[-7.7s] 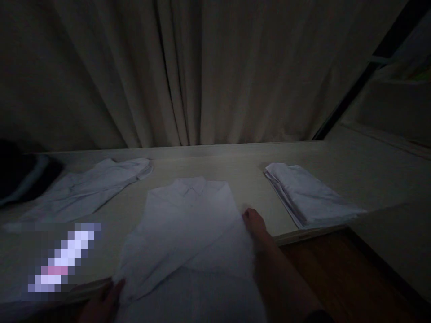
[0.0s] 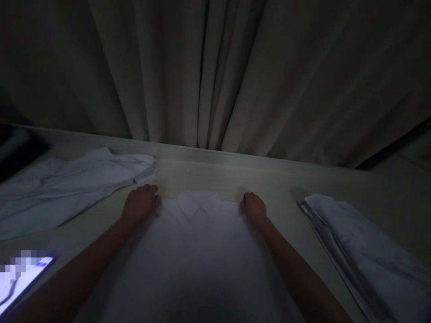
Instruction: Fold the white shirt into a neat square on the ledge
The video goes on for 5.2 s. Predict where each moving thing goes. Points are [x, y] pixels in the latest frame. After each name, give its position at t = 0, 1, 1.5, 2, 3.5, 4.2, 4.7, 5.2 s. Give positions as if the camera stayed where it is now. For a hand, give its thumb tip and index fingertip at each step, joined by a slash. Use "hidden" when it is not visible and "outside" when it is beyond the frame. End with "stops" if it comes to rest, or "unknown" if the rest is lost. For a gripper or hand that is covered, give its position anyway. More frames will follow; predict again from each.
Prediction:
white collared button-up shirt: [197, 287] outside outside outside outside outside outside outside
right hand: [243, 203]/[244, 202] outside unknown

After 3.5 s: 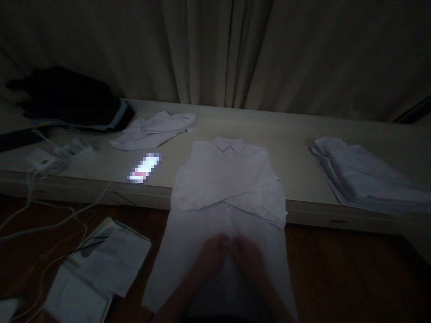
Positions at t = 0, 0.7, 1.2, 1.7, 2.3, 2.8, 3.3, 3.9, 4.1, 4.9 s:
right hand: [233, 243]/[232, 248] [230, 242]/[228, 240] [231, 241]/[228, 244] stops

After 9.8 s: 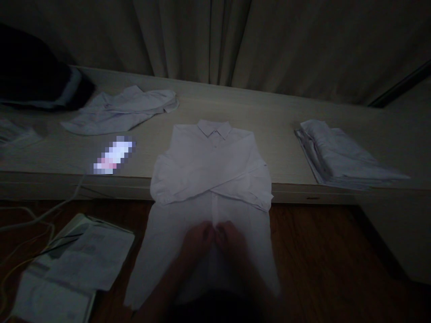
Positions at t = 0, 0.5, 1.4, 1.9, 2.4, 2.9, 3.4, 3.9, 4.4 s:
left hand: [211, 229]/[212, 235] [211, 229]/[213, 230] [210, 228]/[214, 230] [209, 228]/[213, 229] [209, 229]/[212, 229] [211, 229]/[215, 230] [209, 223]/[211, 228] [214, 227]/[216, 231] [218, 230]/[217, 225]
right hand: [217, 231]/[217, 231] [219, 231]/[218, 230] [220, 229]/[217, 228] [219, 230]/[216, 229] [220, 229]/[216, 230] [218, 229]/[216, 231] [250, 222]/[249, 212] stops

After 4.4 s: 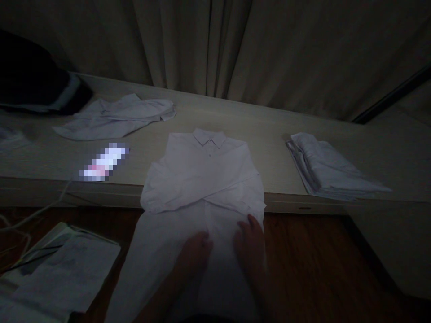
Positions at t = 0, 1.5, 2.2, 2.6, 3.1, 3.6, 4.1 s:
left hand: [209, 241]/[208, 236] [206, 242]/[208, 230] [206, 240]/[210, 235] [207, 237]/[210, 232] [181, 226]/[183, 224] [170, 238]/[169, 222] [173, 233]/[168, 213]
right hand: [240, 232]/[240, 224] [218, 244]/[213, 231] [212, 242]/[209, 239] [215, 238]/[212, 240] [251, 223]/[247, 218] [252, 228]/[256, 216] [248, 224]/[256, 210]

